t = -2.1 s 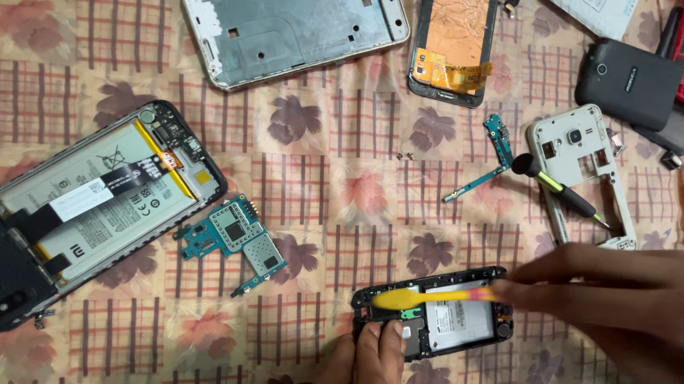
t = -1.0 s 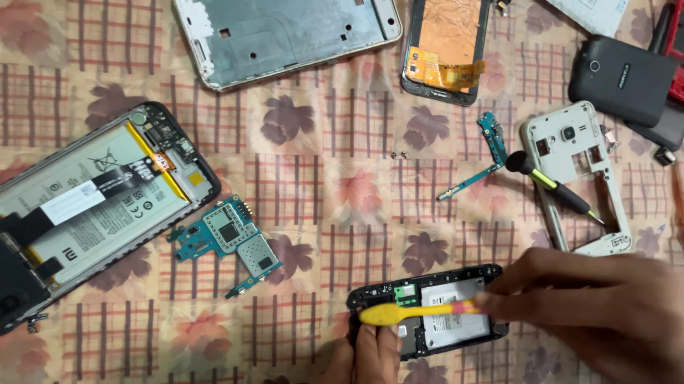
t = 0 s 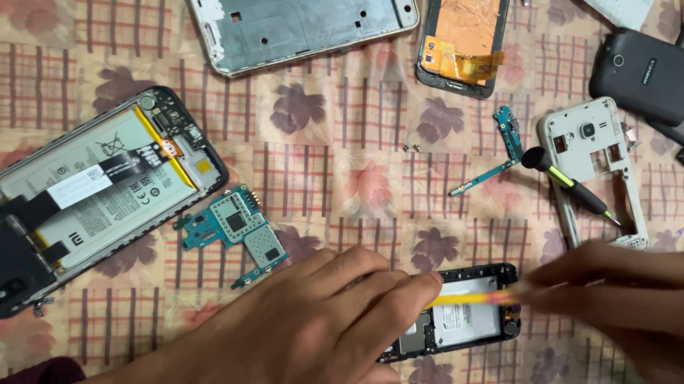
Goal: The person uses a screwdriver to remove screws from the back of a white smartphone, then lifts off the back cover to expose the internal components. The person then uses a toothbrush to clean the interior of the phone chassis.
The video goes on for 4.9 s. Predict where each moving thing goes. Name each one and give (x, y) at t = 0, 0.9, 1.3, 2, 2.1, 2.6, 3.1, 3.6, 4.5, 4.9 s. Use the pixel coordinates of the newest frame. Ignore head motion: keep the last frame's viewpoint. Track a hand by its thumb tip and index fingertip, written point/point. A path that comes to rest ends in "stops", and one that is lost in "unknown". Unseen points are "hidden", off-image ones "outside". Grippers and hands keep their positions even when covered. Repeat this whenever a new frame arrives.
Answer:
yellow toothbrush: (481, 299) (473, 336) (461, 356) (518, 284) (499, 278) (496, 265) (456, 236) (457, 237) (436, 228) (457, 225)
left hand: (393, 376)/(420, 286) (400, 371)/(422, 285) (415, 377)/(436, 298) (422, 371)/(450, 295) (422, 373)/(449, 293) (416, 352)/(449, 283) (404, 359)/(418, 299) (396, 363)/(413, 306) (407, 342)/(414, 312) (408, 354)/(413, 322)
right hand: (543, 317)/(513, 303) (558, 348)/(525, 337) (557, 359)/(526, 348) (585, 312)/(551, 298) (585, 314)/(550, 305) (566, 266)/(520, 266) (483, 219)/(464, 211) (488, 208)/(465, 206) (449, 199)/(440, 196) (485, 220)/(462, 207)

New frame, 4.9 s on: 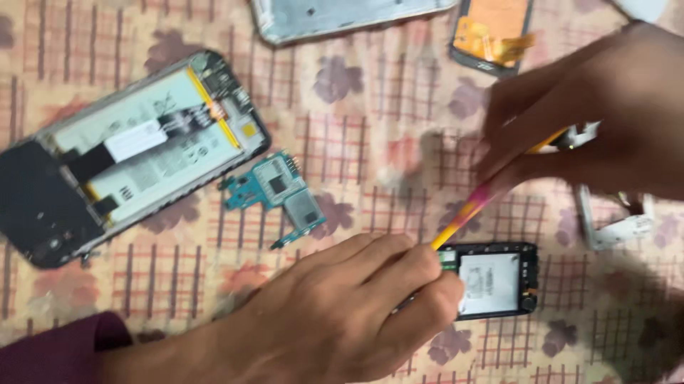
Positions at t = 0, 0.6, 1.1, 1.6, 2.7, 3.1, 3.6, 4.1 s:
yellow toothbrush: (468, 209) (502, 270) (515, 333) (509, 371) (495, 338) (494, 296) (505, 236) (463, 256)
black phone chassis: (468, 283) (470, 280) (470, 278) (468, 281) (439, 284) stops
left hand: (430, 321)/(438, 289) (438, 329)/(444, 284) (439, 336)/(444, 282) (425, 341)/(432, 284) (390, 336)/(416, 303) (386, 326)/(417, 297) (383, 321)/(417, 297) (382, 322)/(420, 298)
right hand: (497, 204)/(474, 192) (560, 254)/(531, 246) (568, 354)/(542, 330) (562, 377)/(550, 351) (504, 383)/(508, 354) (541, 364)/(534, 332) (555, 257)/(523, 241) (552, 263)/(516, 256)

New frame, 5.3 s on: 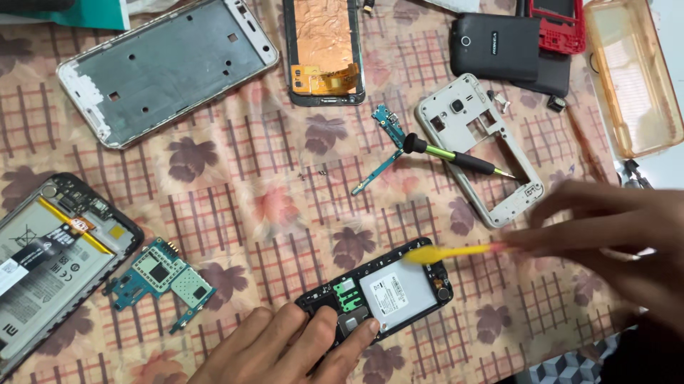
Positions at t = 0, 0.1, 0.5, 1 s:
yellow toothbrush: (476, 250) (484, 257) (458, 293) (464, 296)
left hand: (339, 350)/(364, 321) (338, 349)/(365, 320) (336, 349)/(370, 325) (356, 346)/(355, 312)
right hand: (533, 268)/(490, 254) (557, 274)/(525, 263) (506, 339)/(494, 319) (507, 348)/(503, 322)

